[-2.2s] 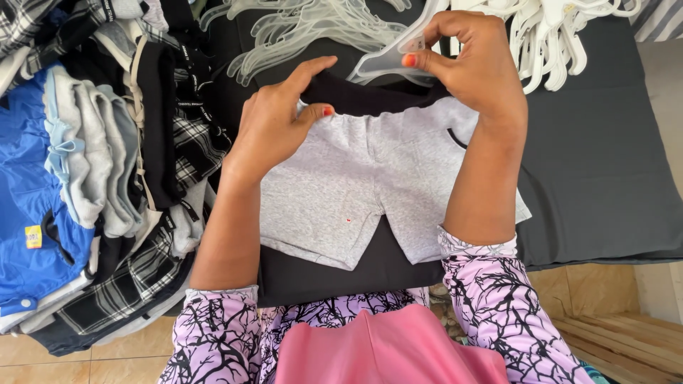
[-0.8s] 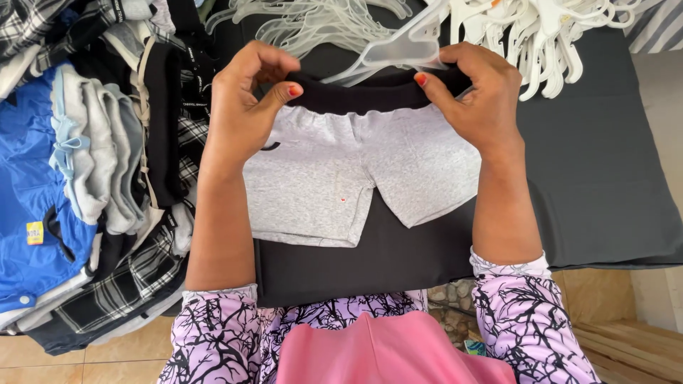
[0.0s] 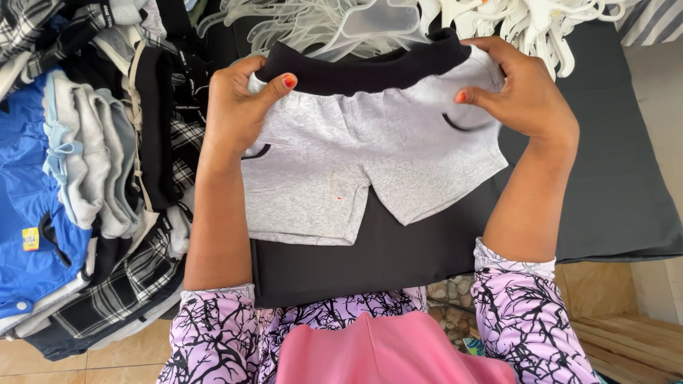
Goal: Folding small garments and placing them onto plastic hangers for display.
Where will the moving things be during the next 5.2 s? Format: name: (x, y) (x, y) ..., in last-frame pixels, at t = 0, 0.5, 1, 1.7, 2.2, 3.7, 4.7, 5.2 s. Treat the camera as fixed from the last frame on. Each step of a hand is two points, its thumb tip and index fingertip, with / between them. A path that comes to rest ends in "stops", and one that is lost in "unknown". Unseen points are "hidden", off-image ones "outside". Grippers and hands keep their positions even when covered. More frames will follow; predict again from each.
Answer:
grey shorts with black waistband: (363, 137) (369, 135) (374, 135) (389, 125) (397, 117) (568, 138) outside outside
clear plastic hanger: (379, 21) (404, 22) (427, 40) hidden hidden hidden hidden hidden
left hand: (295, 80)/(290, 72) (301, 83)/(287, 62) (310, 81)/(293, 70) (298, 128)/(281, 66) (280, 84)/(262, 79) (461, 60)/(467, 28) (501, 178)/(509, 171) (497, 177)/(506, 172)
right hand: (454, 105)/(467, 45) (459, 50)/(480, 46) (473, 45)/(495, 49) (559, 45)/(565, 56) (582, 37)/(585, 40) outside outside unknown

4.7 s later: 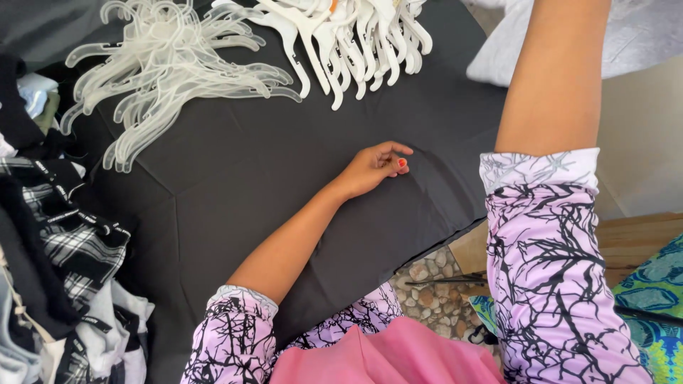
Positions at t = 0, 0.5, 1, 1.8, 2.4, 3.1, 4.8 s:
grey shorts with black waistband: (630, 37) (602, 42) (586, 45) (555, 5) outside stops
white plastic hanger: hidden (390, 0) (390, 0) (390, 0) (393, 15) (656, 37) hidden
left hand: (404, 162)/(411, 152) (401, 162)/(408, 154) (398, 165)/(406, 158) (398, 170)/(406, 164) stops

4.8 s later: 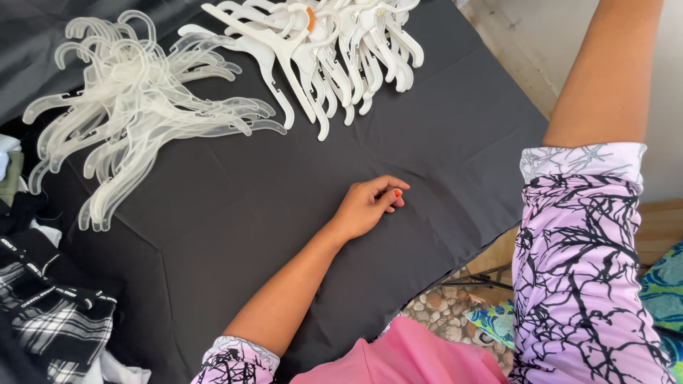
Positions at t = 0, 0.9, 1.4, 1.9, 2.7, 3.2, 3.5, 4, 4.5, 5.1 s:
white plastic hanger: hidden hidden hidden outside (360, 26) (330, 38) stops
left hand: (396, 193)/(406, 189) (393, 191)/(403, 188) (393, 194)/(403, 190) (394, 194)/(403, 192) (386, 187)/(395, 184) (351, 213)/(358, 205) (265, 232)/(272, 218) outside outside (148, 361)/(125, 266)
right hand: outside (579, 48)/(572, 38) unknown

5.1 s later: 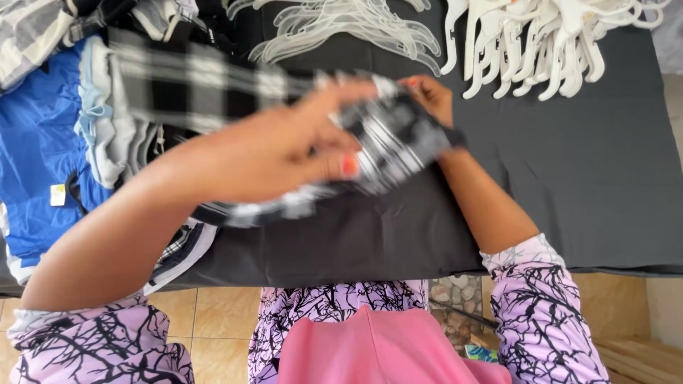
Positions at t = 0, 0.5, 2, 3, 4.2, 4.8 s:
black and white plaid pants: (309, 133) (363, 184) (381, 106) (374, 139) (371, 120) (372, 119)
left hand: (344, 168)/(367, 89) (388, 119)/(392, 97) (322, 38)/outside (367, 118)/(366, 87) (361, 122)/(364, 98) (367, 150)/(373, 121)
right hand: (407, 86)/(401, 85) (447, 146)/(459, 136) (487, 4)/(485, 7) (381, 112)/(386, 80) (387, 113)/(386, 88) (459, 179)/(463, 172)

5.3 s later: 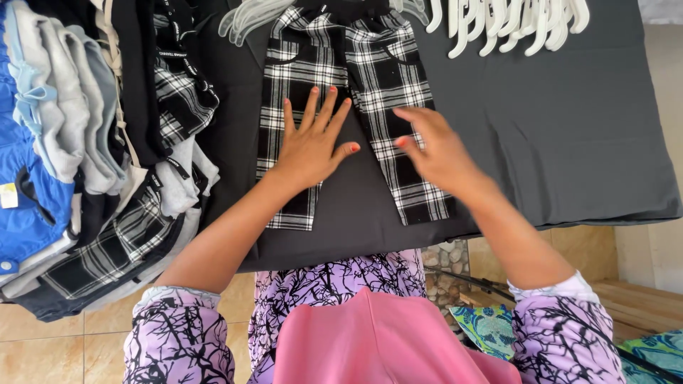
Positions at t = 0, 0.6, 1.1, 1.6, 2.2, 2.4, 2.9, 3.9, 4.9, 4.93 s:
black and white plaid pants: (350, 101) (350, 101) (350, 101) (350, 101) (350, 101) (350, 101) (357, 103) (316, 139) stops
left hand: (357, 144)/(347, 102) (306, 206)/(302, 166) (343, 124)/(339, 87) (323, 156)/(316, 119) (349, 84)/(343, 49) (355, 89)/(343, 49) (359, 98)/(353, 59) (300, 90)/(292, 73) (319, 132)/(308, 93) (321, 139)/(310, 99)
right hand: (396, 141)/(394, 111) (405, 188)/(416, 148) (372, 120)/(386, 78) (391, 128)/(397, 93) (360, 77)/(364, 42) (390, 97)/(397, 62) (447, 156)/(457, 154) (295, 238)/(276, 220) (328, 93)/(337, 60) (329, 92)/(337, 59)

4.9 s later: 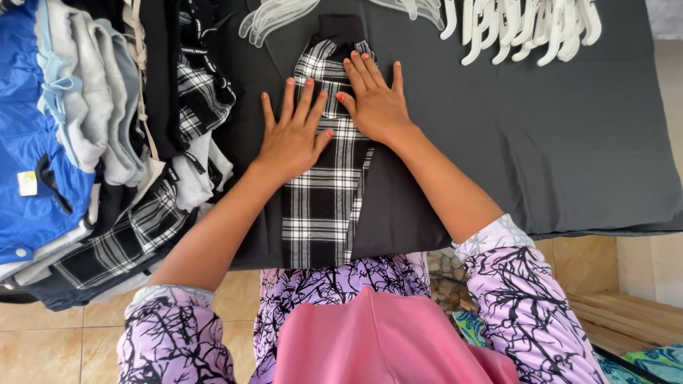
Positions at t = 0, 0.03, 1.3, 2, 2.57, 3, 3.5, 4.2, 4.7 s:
black and white plaid pants: (331, 144) (331, 144) (331, 144) (331, 144) (379, 125) (406, 65) (413, 96) (404, 97) (404, 97)
left hand: (331, 133)/(321, 93) (333, 140)/(323, 100) (363, 256)/(393, 243) (366, 98)/(388, 86) (337, 21)/(348, 9) (300, 77)/(317, 64) (390, 98)/(389, 60) (353, 87)/(341, 53) (379, 96)/(382, 63)
right hand: (341, 95)/(351, 61) (342, 93)/(351, 60) (315, 89)/(318, 55) (379, 140)/(409, 95) (421, 151)/(434, 107) (467, 124)/(451, 114) (393, 95)/(396, 56) (471, 114)/(491, 86) (418, 109)/(424, 76)

